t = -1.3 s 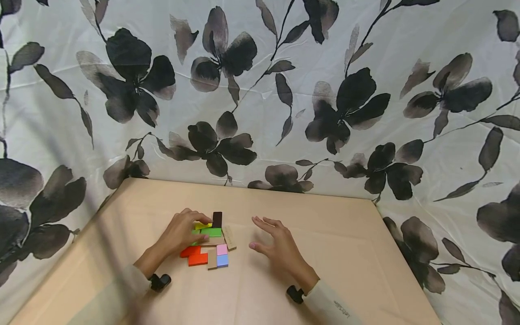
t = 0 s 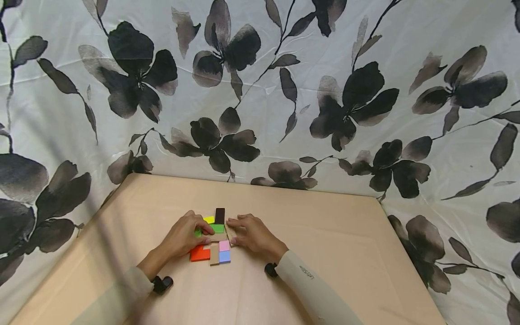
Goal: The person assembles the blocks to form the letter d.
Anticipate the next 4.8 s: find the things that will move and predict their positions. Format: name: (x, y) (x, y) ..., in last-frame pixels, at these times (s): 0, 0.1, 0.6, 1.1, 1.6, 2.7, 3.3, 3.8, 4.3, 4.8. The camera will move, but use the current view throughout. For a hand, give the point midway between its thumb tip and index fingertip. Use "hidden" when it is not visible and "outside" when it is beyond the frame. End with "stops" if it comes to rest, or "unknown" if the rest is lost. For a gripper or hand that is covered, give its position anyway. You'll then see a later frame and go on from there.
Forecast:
long plain wooden block: (231, 235) (231, 235) (242, 234) (250, 232) (256, 231) (267, 226) (267, 226) (268, 224) (269, 221) (267, 220)
long plain wooden block: (217, 237) (217, 237) (217, 236) (226, 235) (236, 234) (253, 240) (257, 242) (260, 244) (265, 243) (266, 242)
left hand: (209, 239) (209, 239) (211, 238) (221, 237) (231, 236) (251, 240) (253, 244) (256, 245) (261, 246) (264, 244)
right hand: (227, 233) (228, 233) (239, 232) (247, 230) (253, 229) (266, 224) (265, 224) (267, 222) (267, 218) (265, 218)

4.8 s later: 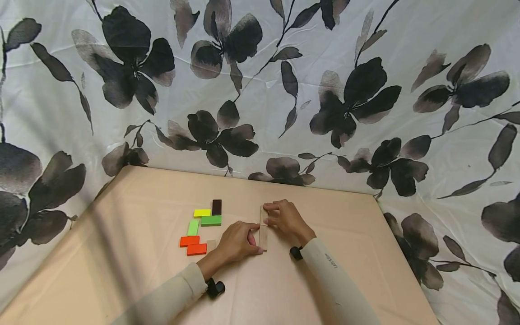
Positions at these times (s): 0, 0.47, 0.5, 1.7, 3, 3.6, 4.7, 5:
long plain wooden block: (264, 216) (264, 216) (263, 216) (264, 227) (264, 237) stops
long plain wooden block: (263, 238) (263, 238) (263, 238) (264, 252) (263, 263) stops
left hand: (260, 240) (260, 240) (260, 240) (260, 259) (260, 268) (254, 250) (209, 213) (203, 212)
right hand: (263, 214) (262, 214) (262, 214) (264, 225) (264, 234) (261, 229) (239, 216) (231, 214)

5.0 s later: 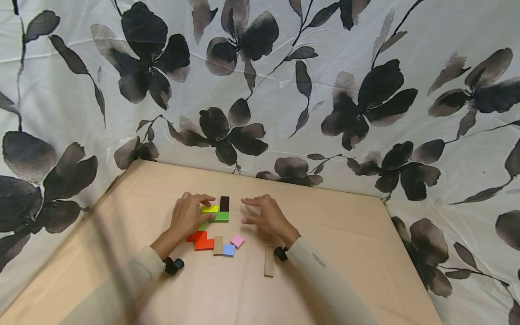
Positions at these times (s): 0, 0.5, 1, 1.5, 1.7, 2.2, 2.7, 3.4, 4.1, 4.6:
dark brown block: (224, 204) (224, 204) (224, 204) (226, 204) (232, 205) (253, 204) (266, 206) (272, 213) stops
green block: (219, 217) (219, 217) (219, 217) (219, 218) (222, 218) (226, 217) (227, 218) (243, 210) (256, 202) (257, 201)
left hand: (212, 209) (214, 214) (213, 217) (214, 218) (216, 219) (221, 218) (222, 218) (239, 210) (252, 200) (249, 198)
right hand: (240, 212) (228, 206) (221, 202) (222, 204) (229, 203) (250, 203) (263, 206) (270, 211) (270, 215) (268, 207)

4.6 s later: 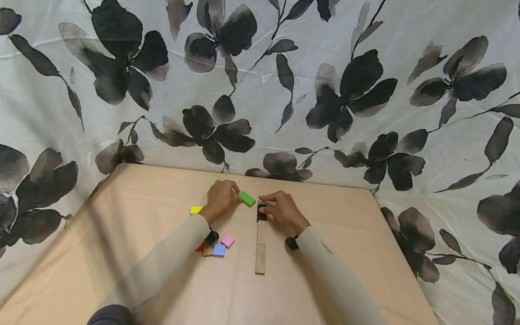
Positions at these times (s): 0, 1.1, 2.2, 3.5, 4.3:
green block: (246, 199) (254, 193) (262, 195) stops
left hand: (238, 196) (248, 196) (255, 197) stops

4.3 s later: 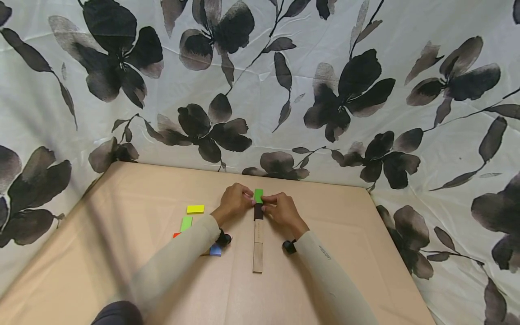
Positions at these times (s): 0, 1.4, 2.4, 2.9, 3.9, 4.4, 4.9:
yellow block: (195, 209) (195, 209) (198, 207) (206, 206) (242, 222) stops
left hand: (252, 199) (246, 216) (199, 207) (203, 208) (240, 225) (242, 225) (244, 221)
right hand: (259, 204) (255, 220) unknown

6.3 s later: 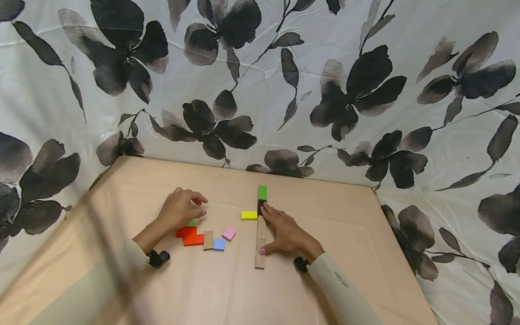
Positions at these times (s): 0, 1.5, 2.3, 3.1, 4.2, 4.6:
light green block: (191, 223) (211, 216) (233, 222) stops
left hand: (203, 208) (209, 218) (232, 224) (234, 221) (234, 223) (227, 228)

